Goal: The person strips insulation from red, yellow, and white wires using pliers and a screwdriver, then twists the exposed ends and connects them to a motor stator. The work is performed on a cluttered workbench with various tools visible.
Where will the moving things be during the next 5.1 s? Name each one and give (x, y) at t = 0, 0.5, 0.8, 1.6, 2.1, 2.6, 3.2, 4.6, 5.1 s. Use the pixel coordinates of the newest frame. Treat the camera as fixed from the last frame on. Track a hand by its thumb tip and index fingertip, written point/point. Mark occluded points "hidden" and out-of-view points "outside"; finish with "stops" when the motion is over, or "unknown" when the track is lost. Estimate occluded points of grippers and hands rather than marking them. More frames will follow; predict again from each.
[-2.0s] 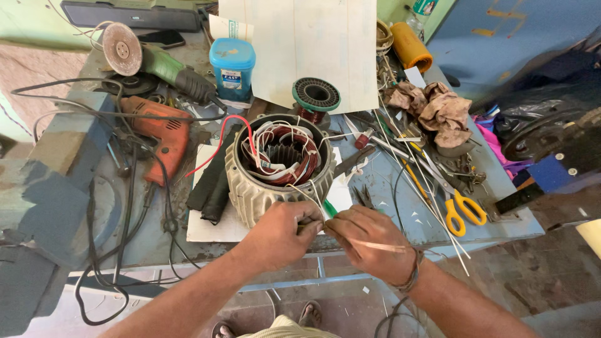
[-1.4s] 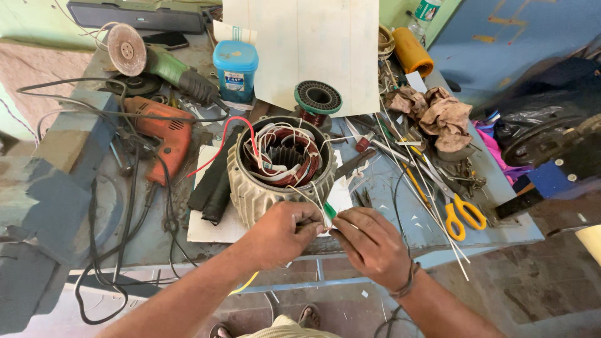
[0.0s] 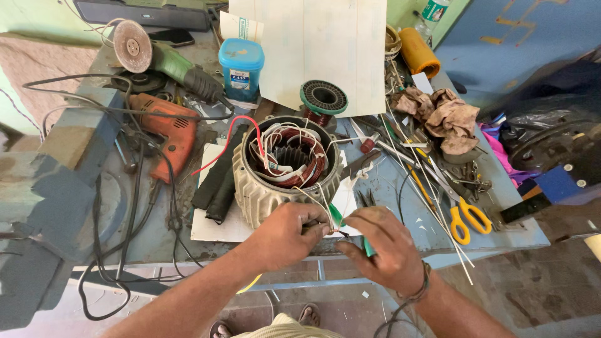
yellow insulated wire: (251, 284) (253, 282) (252, 283) (251, 285) (253, 287) (253, 286) (252, 285) (258, 284) (263, 290)
right hand: (342, 238)/(349, 220) (338, 247)/(335, 232) (338, 241)/(339, 224) (356, 251)/(356, 268) (354, 252)/(354, 245) (346, 233)/(344, 225) (342, 235)/(351, 217) (339, 223)/(336, 223) (343, 228)/(342, 216)

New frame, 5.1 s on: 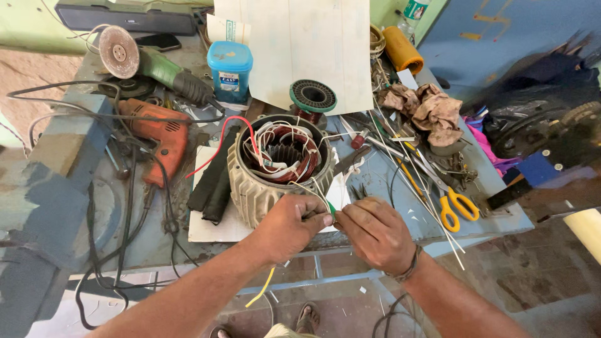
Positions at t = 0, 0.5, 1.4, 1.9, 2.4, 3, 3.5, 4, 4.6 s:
yellow insulated wire: (263, 288) (261, 285) (311, 223) (272, 285) (274, 284) (282, 285) (277, 285) stops
right hand: (338, 222)/(337, 211) (349, 232)/(342, 237) (341, 240)/(330, 245) (347, 239)/(342, 237) (338, 226)/(341, 218) (349, 223)/(358, 207) (339, 236)/(339, 227) (342, 229)/(343, 215) (348, 224)/(356, 210)

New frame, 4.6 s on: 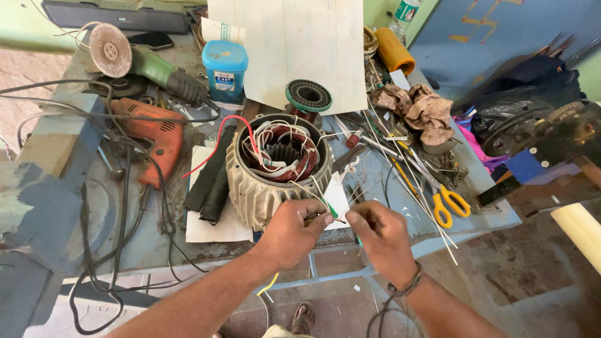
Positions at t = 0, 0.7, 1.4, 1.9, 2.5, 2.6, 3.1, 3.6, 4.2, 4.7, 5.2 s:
right hand: (345, 223)/(351, 208) (344, 222)/(339, 230) (337, 221)/(338, 217) (343, 222)/(346, 210) (351, 228)/(347, 216) (348, 229)/(348, 211) (340, 215)/(342, 216) (341, 219)/(346, 211) (347, 232)/(346, 215) (339, 219)/(337, 218) (338, 222)/(340, 212)

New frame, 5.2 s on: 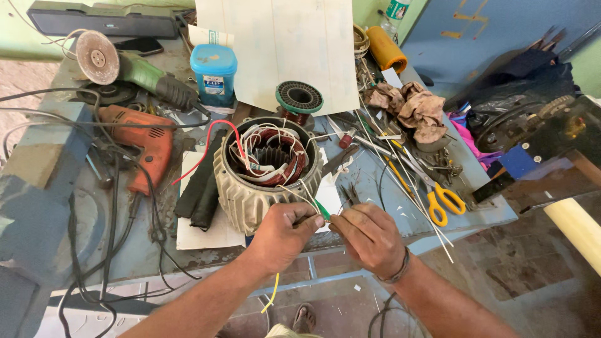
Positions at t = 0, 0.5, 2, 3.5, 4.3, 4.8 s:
yellow insulated wire: (274, 291) (273, 290) (274, 292) (273, 294) (274, 300) (275, 304)
white stator leads with green sleeve and copper ends: (323, 211) (325, 213) (324, 212) (321, 211) (314, 202) (317, 204)
green-handled pliers: (353, 198) (353, 198) (353, 198) hidden (349, 202) (373, 227)
left hand: (322, 221)/(320, 230) (322, 221)/(321, 228) (320, 221)/(319, 227) (319, 221)/(319, 228) (321, 224)/(318, 215) (327, 213)/(324, 212)
right hand: (333, 224)/(334, 214) (339, 220)/(339, 234) (331, 224)/(331, 226) (332, 224)/(330, 215) (346, 215)/(356, 217) (366, 244)/(363, 240)

